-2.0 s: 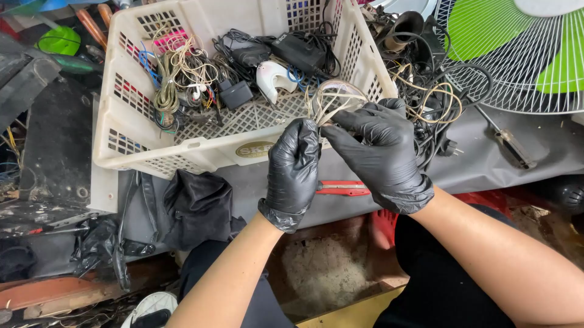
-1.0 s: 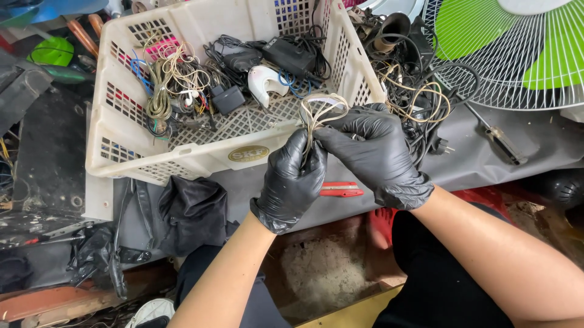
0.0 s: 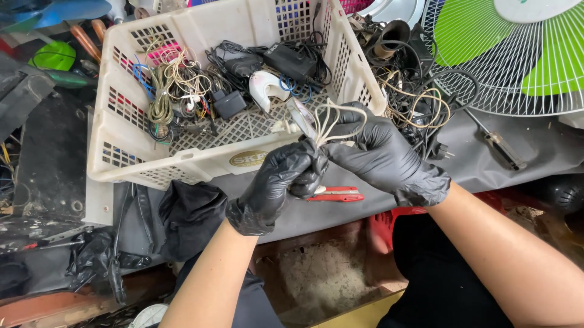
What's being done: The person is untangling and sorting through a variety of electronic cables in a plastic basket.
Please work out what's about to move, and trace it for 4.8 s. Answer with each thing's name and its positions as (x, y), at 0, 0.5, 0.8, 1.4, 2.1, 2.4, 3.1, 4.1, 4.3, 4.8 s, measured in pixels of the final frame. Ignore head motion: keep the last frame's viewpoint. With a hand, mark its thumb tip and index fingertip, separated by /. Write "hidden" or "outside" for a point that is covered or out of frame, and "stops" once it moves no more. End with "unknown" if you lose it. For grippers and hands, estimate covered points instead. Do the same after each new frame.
white earphone cable bundle: (330, 129) (332, 166) (320, 200) (300, 185) (310, 181) (313, 184) (310, 185) (312, 185) (313, 186) (320, 187)
roll of tape: (302, 118) (318, 154) (310, 192) (292, 183) (302, 180) (304, 181) (306, 182) (306, 177) (305, 177) (311, 175)
left hand: (312, 152)/(318, 166) (322, 189)/(326, 202) (330, 220)/(338, 217) (307, 203)/(304, 203) (312, 203)/(308, 205) (315, 203)/(310, 204) (319, 202)/(315, 197) (318, 200)/(311, 205) (319, 200)/(311, 207) (317, 201)/(312, 199)
right hand: (319, 143)/(315, 132) (335, 169)/(325, 161) (311, 179)/(297, 176) (301, 159)/(299, 161) (309, 183)/(302, 163) (310, 177)/(307, 172) (316, 178)/(316, 177) (320, 179)/(319, 169) (324, 178)/(320, 175) (323, 178)/(324, 179)

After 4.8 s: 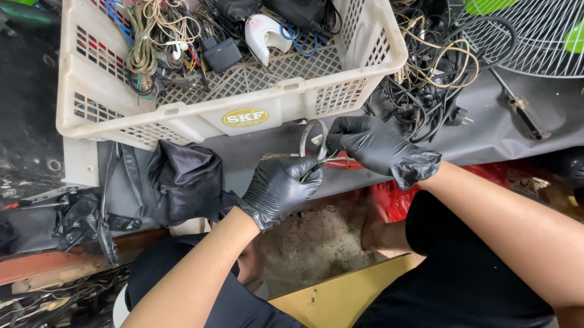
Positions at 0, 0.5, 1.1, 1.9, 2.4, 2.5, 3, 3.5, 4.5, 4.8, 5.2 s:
white earphone cable bundle: (324, 153) (326, 152) (326, 149) (330, 160) (328, 136) (327, 129) (323, 87) outside outside outside (274, 5)
roll of tape: (314, 139) (298, 139) (304, 139) (305, 131) (304, 124) (302, 116) (287, 19) outside (269, 11) (273, 15) outside
left hand: (320, 168)/(314, 166) (308, 162)/(302, 169) (311, 164)/(304, 170) (315, 154)/(308, 161) (314, 161)/(313, 163) (313, 161)/(313, 161) (292, 98)/(302, 87) (255, 30)/(260, 37) (220, 4)/(239, 29) (233, 4)/(257, 39) (263, 24)/(272, 35)
right hand: (327, 143)/(329, 144) (326, 130)/(327, 128) (327, 123)/(330, 117) (302, 129)/(308, 129) (309, 148)/(313, 139) (303, 146)/(308, 134) (291, 55)/(299, 53) (272, 17)/(262, 16) (256, 29)/outside (274, 42)/(268, 1) (282, 26)/outside

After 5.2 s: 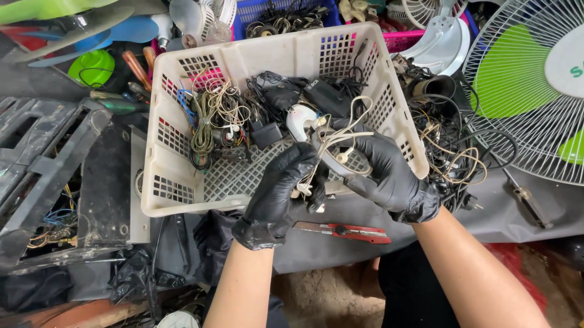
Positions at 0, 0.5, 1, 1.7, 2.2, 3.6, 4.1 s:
white earphone cable bundle: (328, 141) (334, 131) (332, 136) (318, 142) (305, 170) (295, 221) (290, 217)
roll of tape: (343, 155) (345, 148) (343, 154) (351, 135) (343, 138) (311, 169) (310, 168)
left hand: (321, 159)/(323, 156) (319, 154)/(311, 145) (316, 154)/(307, 142) (320, 154)/(324, 146) (314, 187)/(306, 176) (311, 219)/(288, 211) (306, 220)/(283, 214)
right hand: (342, 179)/(333, 149) (337, 165)/(336, 137) (331, 175)/(339, 136) (350, 152)/(375, 71) (335, 158)/(358, 78) (297, 195)/(294, 122) (294, 192)/(294, 115)

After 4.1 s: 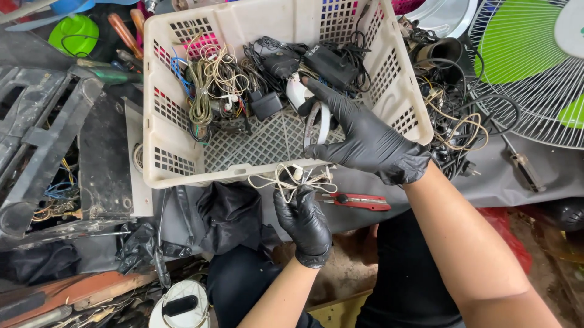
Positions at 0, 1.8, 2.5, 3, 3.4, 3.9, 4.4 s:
white earphone cable bundle: (295, 181) (268, 188) (296, 179) (295, 180) (296, 181) (296, 179) (306, 181)
roll of tape: (317, 129) (297, 133) stops
red utility knife: (354, 200) hidden (342, 200) (411, 191) (364, 186) (363, 185) (355, 180)
left hand: (311, 184)/(288, 179) (305, 178)/(296, 173) (306, 179)/(295, 175) (302, 184)/(300, 180) (304, 185)/(302, 178) (303, 185)/(298, 173) (314, 188)/(314, 180)
right hand: (302, 152)/(302, 70) (282, 204)/(275, 197) (351, 208)/(353, 194) (414, 205)/(417, 192) (383, 189)/(363, 174) (392, 181)/(365, 175) (381, 180)/(356, 173)

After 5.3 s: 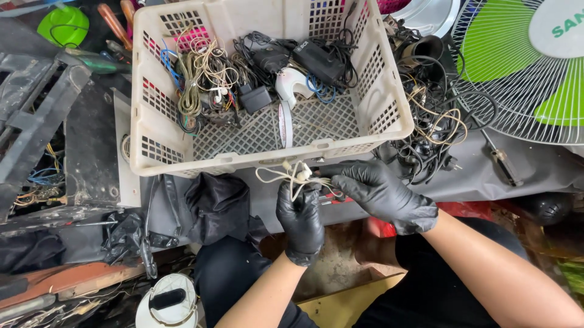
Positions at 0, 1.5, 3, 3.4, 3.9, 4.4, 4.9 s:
white earphone cable bundle: (297, 179) (284, 166) (274, 179) (275, 148) (262, 203) (278, 36) (219, 67)
left hand: (319, 180)/(307, 174) (300, 170)/(286, 163) (300, 170)/(294, 172) (314, 182)/(304, 173) (354, 234)/(340, 193) (346, 192)/(337, 181) (338, 195)/(325, 182)
right hand: (334, 180)/(325, 175) (319, 171)/(314, 169) (308, 176)/(309, 174) (309, 149)/(306, 153) (279, 187)/(287, 192) (308, 59)/(303, 63) (238, 55)/(236, 52)

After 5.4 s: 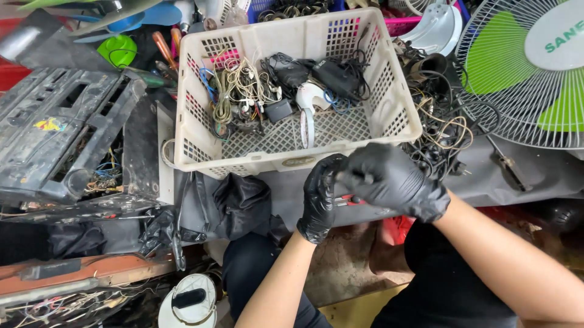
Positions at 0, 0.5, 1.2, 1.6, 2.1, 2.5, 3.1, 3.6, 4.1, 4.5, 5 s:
left hand: (333, 171)/(341, 160) (336, 172)/(346, 162) (290, 210)/(332, 162) (343, 180)/(347, 161) (343, 177)/(344, 161) (337, 171)/(337, 161) (341, 181)/(326, 163) (334, 164)/(344, 168) (298, 184)/(346, 157) (344, 164)/(370, 163) (365, 160)/(402, 166)
right hand: (337, 170)/(344, 176) (329, 210)/(334, 212) (319, 221)/(326, 220) (325, 209)/(331, 214) (330, 195)/(331, 198) (331, 193)/(333, 198) (330, 194)/(329, 201) (328, 194)/(327, 202) (335, 227)/(353, 225) (382, 222)/(386, 229) (375, 225)/(383, 229)

